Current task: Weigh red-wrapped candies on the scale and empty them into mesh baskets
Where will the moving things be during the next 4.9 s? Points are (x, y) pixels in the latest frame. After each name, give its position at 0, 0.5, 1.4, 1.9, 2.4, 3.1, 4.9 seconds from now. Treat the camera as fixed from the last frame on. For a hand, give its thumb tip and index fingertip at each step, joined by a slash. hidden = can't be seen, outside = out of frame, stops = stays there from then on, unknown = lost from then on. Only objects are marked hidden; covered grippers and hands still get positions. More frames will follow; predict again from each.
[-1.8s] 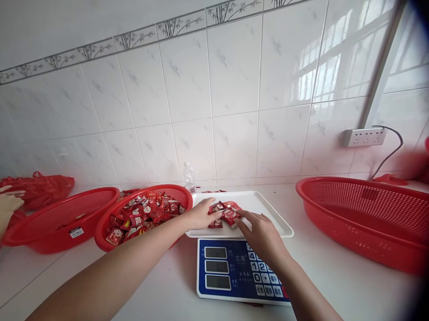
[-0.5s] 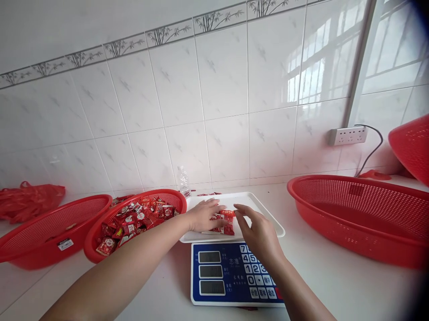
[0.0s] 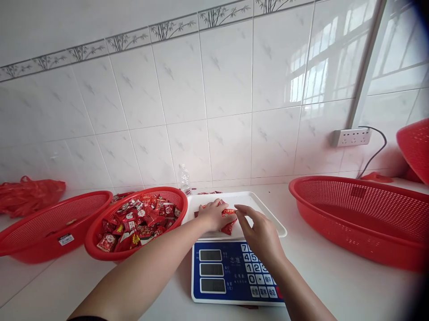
handful of red-wrapped candies: (209, 217) (210, 214) (201, 206) hidden hidden hidden hidden
handful of red-wrapped candies: (228, 226) (228, 226) (228, 226) (228, 226) (228, 226) (224, 213) hidden
left hand: (237, 215)/(230, 207) (221, 213)/(216, 206) (207, 200)/(204, 199) unknown
right hand: (238, 212)/(233, 208) (238, 212)/(232, 209) (236, 214)/(232, 210) (231, 218)/(231, 214) (237, 212)/(236, 206) (244, 206)/(240, 203) (231, 217)/(230, 213)

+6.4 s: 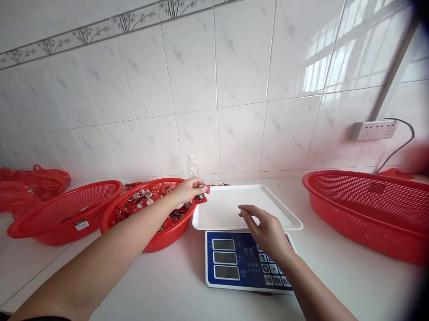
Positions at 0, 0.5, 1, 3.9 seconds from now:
handful of red-wrapped candies: (201, 193) (227, 215) stops
left hand: (207, 189)/(207, 186) (192, 203)/(193, 201) unknown
right hand: (243, 211)/(237, 209) (239, 213)/(233, 205) (227, 210)/(218, 199) (236, 205)/(228, 197)

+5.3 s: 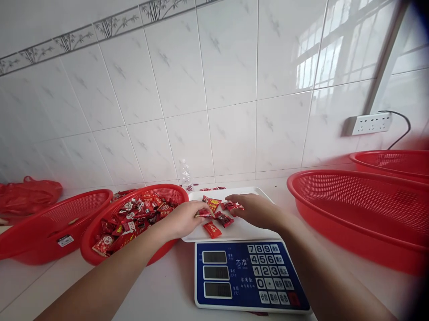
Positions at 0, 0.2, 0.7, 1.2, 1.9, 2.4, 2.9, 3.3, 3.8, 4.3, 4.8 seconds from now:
small red candy: (203, 212) (203, 211) (200, 193) (191, 206) (171, 210) (175, 210) (175, 211) (173, 210) stops
few red-wrapped candies: hidden hidden hidden (228, 210) (219, 212) (234, 191) hidden hidden hidden hidden hidden
few dark red candies: hidden hidden hidden hidden hidden (220, 217) (220, 217) (212, 219) (243, 189) hidden hidden
left hand: (202, 216)/(213, 209) (193, 216)/(210, 198) (193, 204)/(206, 187) (193, 224)/(189, 208) (174, 212)/(174, 205) (177, 214)/(178, 206) (178, 215)/(179, 207) (176, 214)/(176, 205) (176, 213)/(176, 205) stops
right hand: (234, 208)/(226, 200) (238, 205)/(229, 197) (239, 209)/(232, 205) (225, 203)/(217, 195) (205, 231)/(205, 203) (232, 191)/(229, 189) (295, 193)/(296, 187) (205, 226)/(205, 201) (240, 188)/(243, 188) (284, 187)/(292, 180) (188, 222)/(188, 201)

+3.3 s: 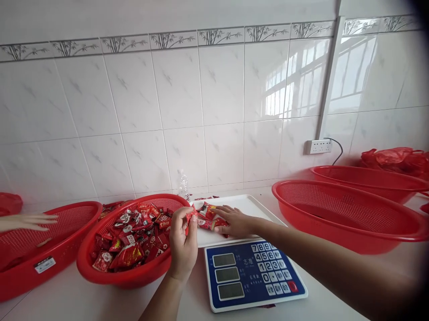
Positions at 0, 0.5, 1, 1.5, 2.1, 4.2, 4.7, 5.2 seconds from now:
small red candy: (190, 215) (190, 215) (190, 215) (188, 214) (199, 216) hidden hidden hidden
few dark red candies: (221, 223) (244, 195) hidden hidden hidden hidden hidden hidden
red and yellow candy bunch: (204, 214) (204, 214) (204, 214) (203, 216) (240, 190) hidden hidden hidden
handful of red candy packets: hidden hidden hidden hidden hidden (172, 230) (172, 234) (168, 215)
left hand: (194, 218)/(192, 210) (193, 217)/(192, 210) (193, 217)/(190, 209) (191, 216)/(190, 209) (201, 220)/(199, 211) (177, 231)/(175, 229) (175, 249)/(175, 240) (172, 218)/(172, 204)
right hand: (215, 230)/(210, 208) (241, 194)/(242, 195) (275, 193)/(278, 188) (196, 229)/(192, 209) (236, 192)/(237, 191) unknown

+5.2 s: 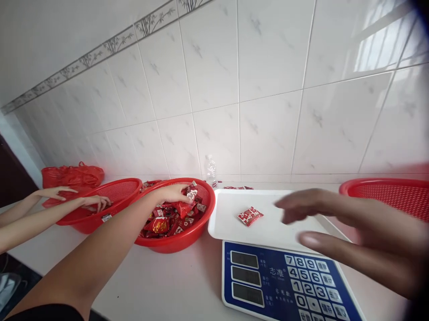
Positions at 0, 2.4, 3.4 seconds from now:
handful of red candy packets: (187, 199) (241, 220) (241, 220)
right hand: (309, 247)/(294, 227) (262, 210)/(253, 194) (264, 204)/(256, 193)

